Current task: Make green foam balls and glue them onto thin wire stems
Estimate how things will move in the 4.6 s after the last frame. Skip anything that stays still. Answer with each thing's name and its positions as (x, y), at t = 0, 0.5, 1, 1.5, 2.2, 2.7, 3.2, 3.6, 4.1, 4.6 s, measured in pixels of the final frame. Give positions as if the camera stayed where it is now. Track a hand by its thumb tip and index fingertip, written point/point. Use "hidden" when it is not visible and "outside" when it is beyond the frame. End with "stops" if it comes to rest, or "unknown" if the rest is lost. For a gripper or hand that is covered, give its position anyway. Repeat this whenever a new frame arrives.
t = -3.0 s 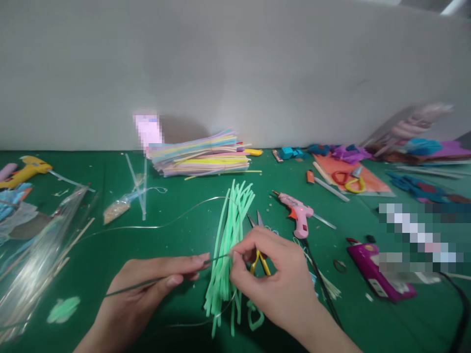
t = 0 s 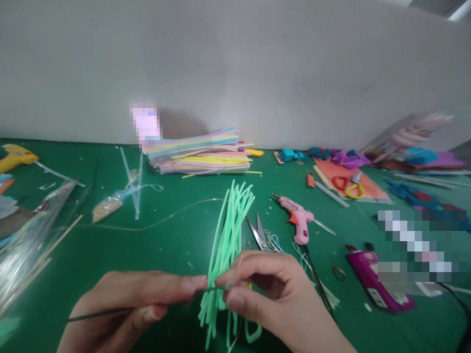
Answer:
green wire stem with green tip: (110, 313) (105, 316) (121, 300) (218, 217) (128, 277) (120, 282) (135, 290) (133, 301) (138, 293) (134, 286)
thin clear plastic strand: (213, 200) (214, 202) (210, 199) (202, 184) (209, 193) (204, 199) (205, 212) (205, 214) (201, 211) (195, 207)
right hand: (220, 301)/(216, 286) (219, 319)/(231, 299) (214, 302)/(220, 284) (258, 258)/(258, 257) (231, 282)/(227, 286) (213, 290)/(215, 294) (212, 285)/(217, 292) (212, 280)/(216, 281) (218, 267)/(219, 276) (213, 278)/(218, 283)

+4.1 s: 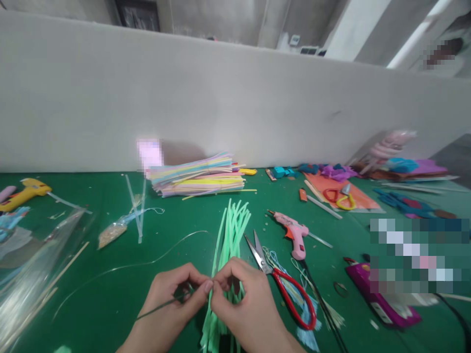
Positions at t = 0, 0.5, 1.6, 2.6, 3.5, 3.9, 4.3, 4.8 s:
green wire stem with green tip: (144, 315) (142, 306) (132, 307) (136, 325) (140, 317) (146, 312) (154, 309) (155, 311)
thin clear plastic strand: (200, 231) (195, 229) (191, 227) (199, 236) (197, 234) (194, 237) (192, 243) (175, 256)
left hand: (212, 280)/(208, 296) (209, 285)/(199, 303) (195, 303)/(191, 304) (207, 324)/(201, 322) (206, 314)/(200, 326) (201, 325)/(200, 333) (201, 326)/(202, 334) (198, 333)/(201, 339)
right hand: (217, 286)/(218, 294) (212, 295)/(216, 300) (268, 235)/(270, 259) (209, 306)/(218, 313) (216, 298)/(210, 306) (210, 334)/(207, 317) (211, 338)/(206, 328) (212, 337)/(214, 325)

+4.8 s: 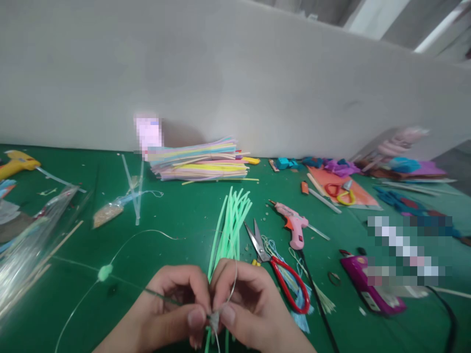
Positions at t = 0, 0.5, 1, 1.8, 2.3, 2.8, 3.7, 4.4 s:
green wire stem with green tip: (155, 293) (145, 290) (142, 286) (148, 300) (160, 282) stops
thin clear plastic strand: (177, 238) (204, 216) (203, 211) (200, 234) (197, 232) (196, 235) (203, 244) (196, 230)
left hand: (201, 317)/(203, 321) (194, 300)/(196, 306) (212, 276)/(203, 288) (213, 309)/(204, 314) (221, 303)/(208, 319) (222, 307)/(207, 325) (217, 316)/(208, 328) (223, 303)/(214, 315)
right hand: (216, 322)/(218, 310) (247, 268)/(246, 293) (260, 228)/(252, 228) (239, 249)/(232, 277) (242, 246)/(231, 287) (244, 242)/(228, 276) (239, 249)/(243, 285) (245, 237)/(228, 246)

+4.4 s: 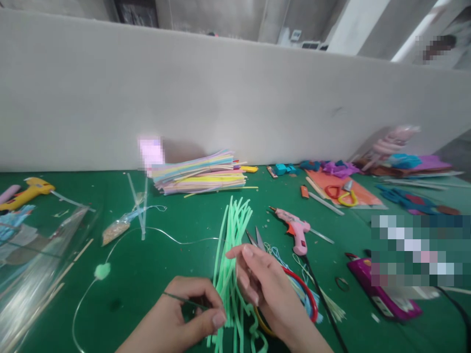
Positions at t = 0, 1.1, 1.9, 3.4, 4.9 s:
green wire stem with green tip: (166, 293) (156, 306) (157, 340) (209, 259) (191, 282)
thin clear plastic strand: (197, 241) (197, 222) (186, 229) (235, 192) (194, 220)
left hand: (226, 311)/(217, 324) (209, 271)/(219, 272) (207, 273)/(212, 280) unknown
right hand: (242, 245)/(227, 255) (243, 244)/(224, 259) (218, 276)/(208, 270) (274, 242)/(268, 244) (284, 227)/(297, 231)

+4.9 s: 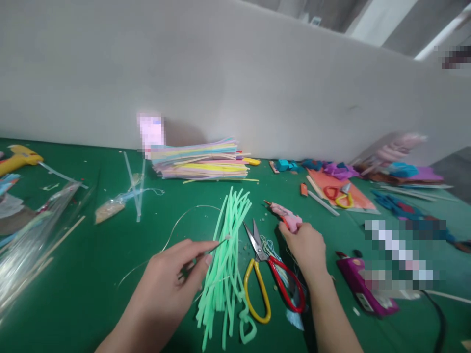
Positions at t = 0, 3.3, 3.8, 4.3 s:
thin clear plastic strand: (195, 207) hidden (182, 198) (182, 207)
pink hot glue gun: (290, 219) (293, 285) stops
right hand: (282, 222)/(294, 226) (260, 268)/(266, 268) unknown

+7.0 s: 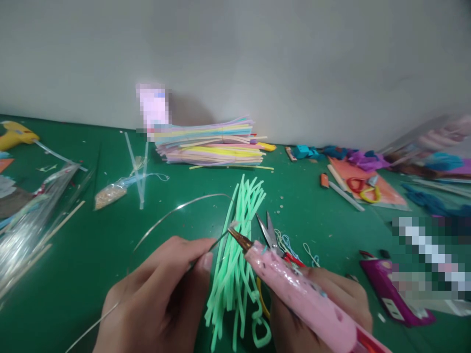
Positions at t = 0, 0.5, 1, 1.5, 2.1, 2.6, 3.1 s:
thin clear plastic strand: (188, 203) (187, 173) (185, 174) (190, 173) (187, 178) (186, 176) (187, 174)
pink hot glue gun: hidden (311, 298) (306, 297) (304, 297) (301, 297) stops

